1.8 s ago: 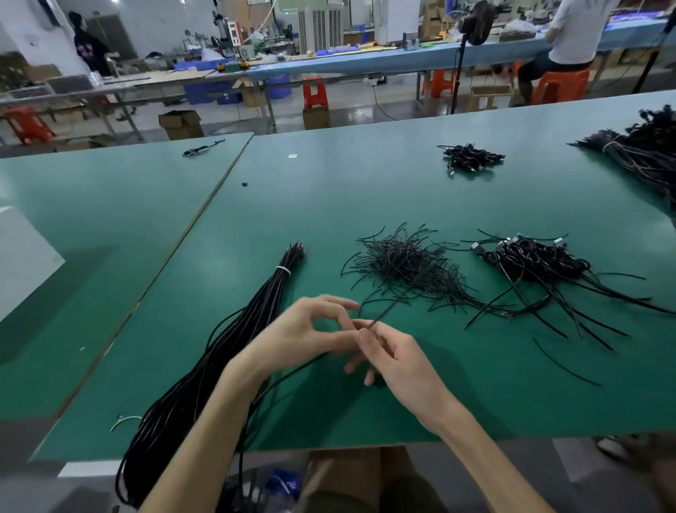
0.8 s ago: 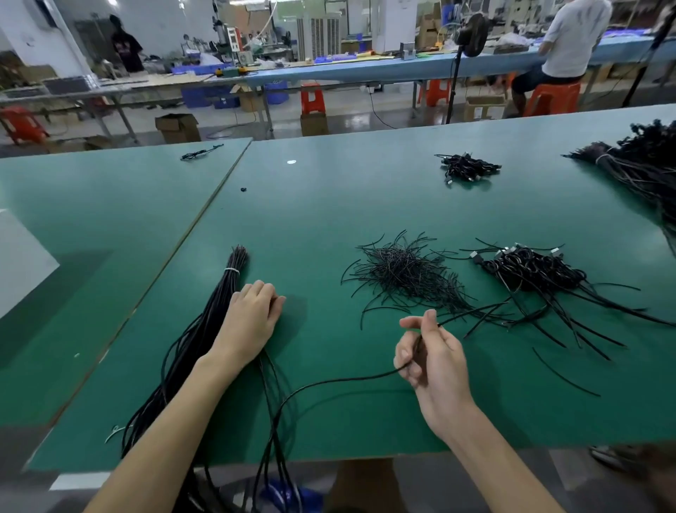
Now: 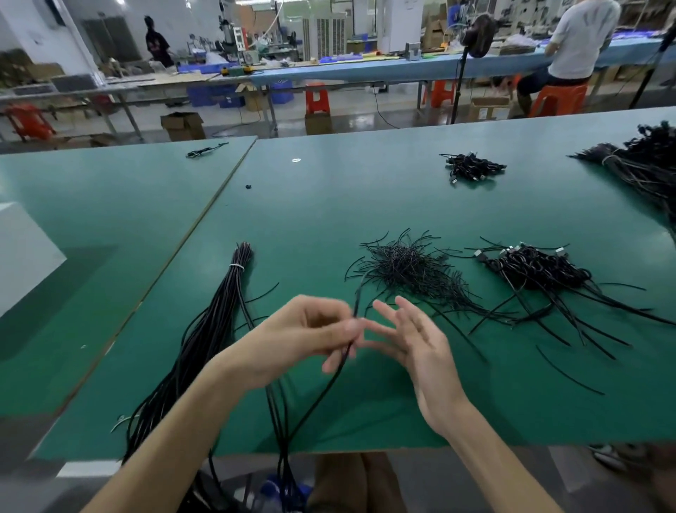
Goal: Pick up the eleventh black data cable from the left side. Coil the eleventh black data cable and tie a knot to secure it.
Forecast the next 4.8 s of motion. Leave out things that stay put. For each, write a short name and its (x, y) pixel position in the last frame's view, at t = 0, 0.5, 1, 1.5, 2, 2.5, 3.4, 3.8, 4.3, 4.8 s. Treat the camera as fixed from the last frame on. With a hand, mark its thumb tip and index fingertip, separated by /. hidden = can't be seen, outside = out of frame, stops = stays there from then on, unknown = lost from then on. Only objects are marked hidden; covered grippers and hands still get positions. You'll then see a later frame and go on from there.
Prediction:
black USB data cable: (343, 358) (356, 299) (373, 337) (446, 289) (427, 299) (414, 304) (406, 308) (383, 323) (361, 315) (359, 317)
left hand: (358, 331)/(355, 349) (338, 244)/(350, 242) (378, 302)/(394, 298) (322, 262)/(350, 262) (298, 258)/(314, 262) (302, 260)/(304, 276) (365, 294)/(373, 290) (353, 287)/(367, 289) (329, 268)/(347, 287) (332, 266)/(334, 296)
right hand: (400, 307)/(393, 295) (355, 339)/(344, 335) (390, 317)/(384, 322) (432, 286)/(426, 285) (409, 298)/(402, 311) (398, 305)/(392, 314) (395, 306)/(374, 293) (367, 322)/(369, 324) (371, 319)/(360, 316) (373, 310)/(373, 317)

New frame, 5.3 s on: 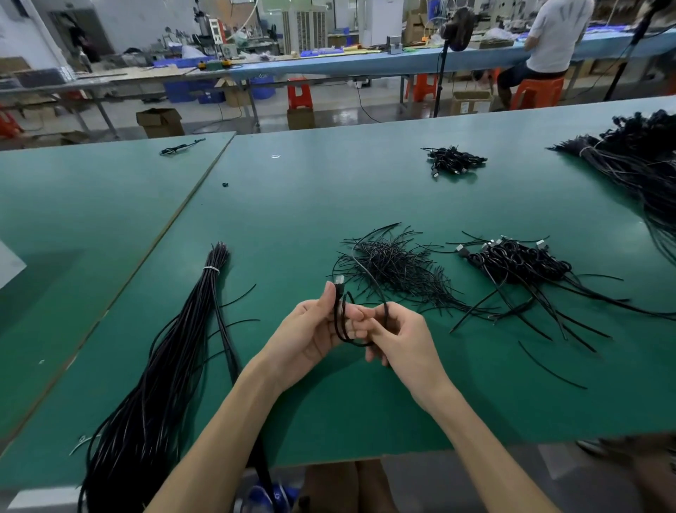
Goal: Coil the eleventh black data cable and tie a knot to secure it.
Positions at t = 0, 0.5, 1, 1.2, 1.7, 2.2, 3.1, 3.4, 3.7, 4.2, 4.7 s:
black USB data cable: (346, 330) (346, 327) (351, 321) (340, 318) (339, 316) (352, 323) (338, 318) (328, 309) (320, 311) (324, 320) (366, 310)
left hand: (336, 282)/(362, 315) (341, 281)/(372, 307) (343, 292)/(368, 290) (329, 285)/(353, 284) (330, 287)/(349, 291) (330, 281)/(345, 293) (304, 273)/(322, 287) (296, 270)/(328, 264) (290, 271)/(320, 268) (299, 274)/(302, 297) (356, 316)/(352, 333)
right hand: (358, 315)/(361, 325) (357, 323)/(350, 316) (358, 316)/(349, 321) (350, 316)/(343, 312) (341, 329)/(338, 320) (339, 335)/(333, 313) (361, 318)/(348, 324) (358, 320)/(352, 326) (351, 326)/(347, 333) (359, 314)/(355, 325) (390, 296)/(372, 313)

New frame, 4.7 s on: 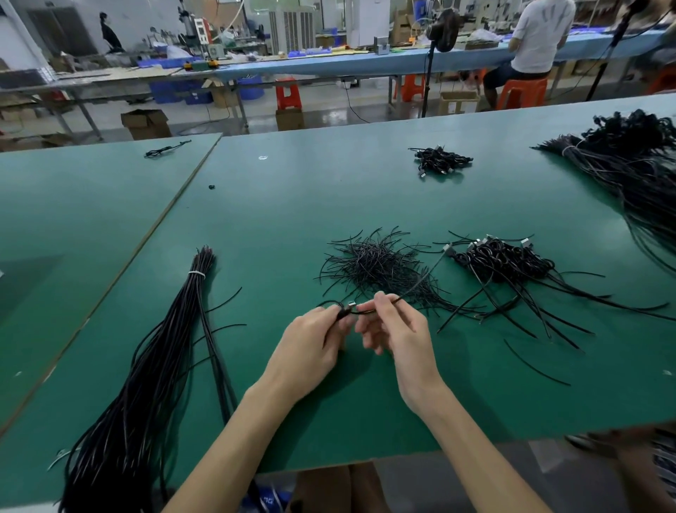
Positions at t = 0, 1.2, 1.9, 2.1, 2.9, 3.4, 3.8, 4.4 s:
black USB data cable: (354, 311) (338, 307) (334, 309) (335, 317) (332, 315) (321, 314) (313, 312) (311, 306)
left hand: (344, 317)/(340, 335) (336, 299)/(358, 309) (339, 304)/(358, 296) (336, 301)/(359, 299) (328, 294)/(364, 297) (308, 285)/(345, 287) (300, 283)/(316, 294) (301, 286)/(324, 295)
right hand: (377, 296)/(359, 314) (362, 303)/(340, 305) (355, 307)/(335, 311) (348, 313)/(333, 320) (345, 314)/(334, 340) (362, 309)/(353, 331) (366, 322)/(355, 308) (374, 300)/(361, 312)

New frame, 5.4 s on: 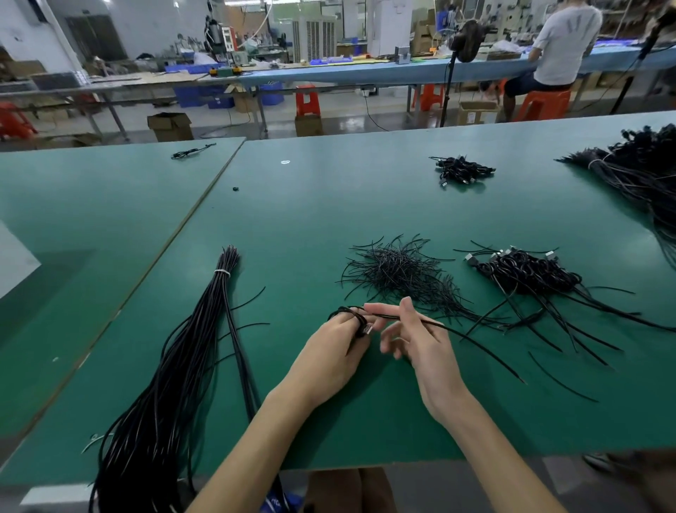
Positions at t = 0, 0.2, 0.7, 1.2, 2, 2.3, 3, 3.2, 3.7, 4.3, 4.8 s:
black USB data cable: (357, 316) (360, 320) (348, 307) (325, 318) (325, 314) (346, 321) (350, 320) (350, 320) (355, 319) (357, 323) (358, 328)
left hand: (368, 328)/(379, 323) (365, 335)/(371, 346) (348, 307)/(368, 311) (304, 283)/(308, 291) (319, 289)/(322, 313) (349, 306)/(343, 336) (348, 301)/(345, 329) (350, 299)/(345, 327) (346, 307)/(347, 333) (358, 319)/(348, 312) (354, 318)/(360, 314)
right hand: (406, 299)/(369, 306) (404, 300)/(369, 306) (374, 320)/(372, 330) (358, 332)/(350, 333) (359, 326)/(366, 295) (340, 348)/(352, 300) (346, 342)/(358, 294) (345, 343)/(356, 294) (342, 340)/(368, 286) (350, 335)/(355, 302) (353, 333)/(346, 328)

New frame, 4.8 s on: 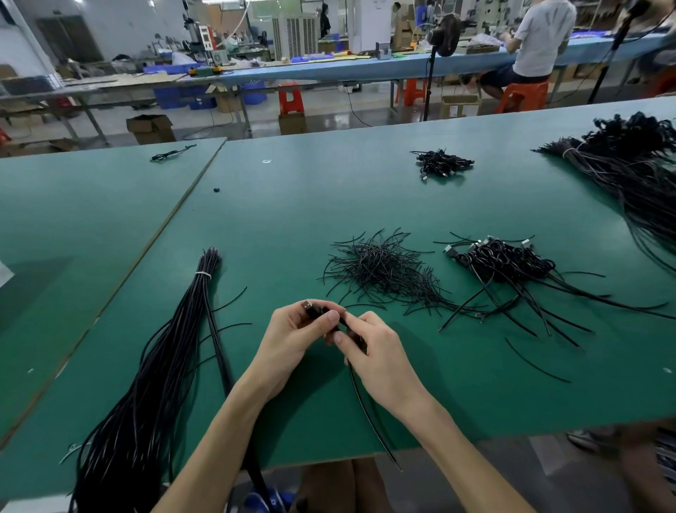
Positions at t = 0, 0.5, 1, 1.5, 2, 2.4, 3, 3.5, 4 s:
black USB data cable: (340, 325) (342, 320) (336, 321) (335, 321) (332, 320) (329, 318) (336, 324) (337, 325) (367, 306)
left hand: (335, 315)/(341, 311) (340, 318)/(345, 308) (337, 318)/(339, 311) (340, 320)/(345, 309) (335, 316)/(340, 311) (332, 314)/(337, 311) (338, 319)/(343, 318) (342, 319)/(346, 317) (347, 295)/(364, 272)
right hand: (335, 329)/(328, 325) (344, 324)/(334, 313) (340, 327)/(334, 314) (346, 328)/(338, 339) (332, 330)/(334, 329) (334, 336)/(341, 342) (344, 333)/(351, 350) (352, 333)/(350, 351) (374, 313)/(368, 335)

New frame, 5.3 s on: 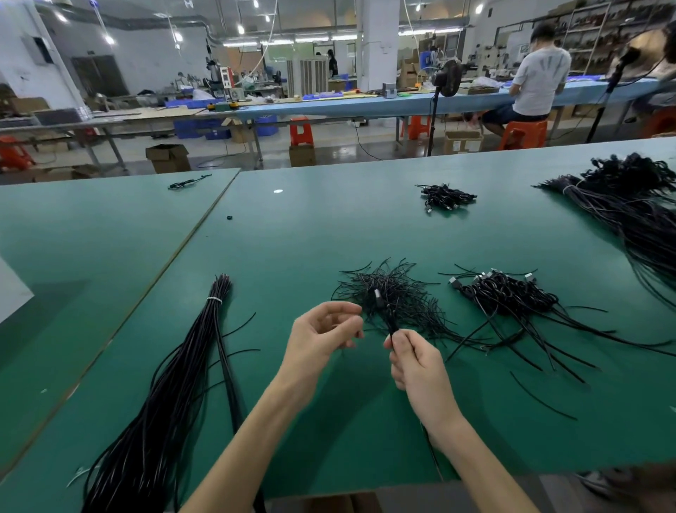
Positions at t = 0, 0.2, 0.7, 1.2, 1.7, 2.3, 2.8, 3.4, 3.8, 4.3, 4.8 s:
black USB data cable: (391, 322) (377, 329) (370, 333) (365, 334) (364, 330) (369, 337) (369, 338) (368, 337) (363, 340) (362, 340) (380, 332)
black twist tie: (360, 331) (364, 341) (366, 347) (367, 343) (368, 348) (375, 346) (374, 349) (370, 348) (366, 349) (365, 349) (383, 341)
left hand: (363, 323)/(360, 314) (380, 349)/(371, 333) (370, 351)/(348, 320) (362, 348)/(381, 325) (361, 352)/(388, 328) (384, 354)/(378, 310) (382, 350)/(381, 335) (371, 356)/(371, 351) (360, 353)/(362, 357) (363, 351)/(360, 357) (371, 352)/(383, 339)
right hand: (396, 333)/(383, 351) (385, 336)/(376, 359) (378, 339)/(372, 363) (376, 342)/(362, 352) (377, 341)/(361, 344) (376, 344)/(373, 368) (376, 343)/(367, 364) (375, 343)/(370, 368) (371, 345)/(366, 374) (371, 349)/(371, 376) (387, 339)/(384, 363)

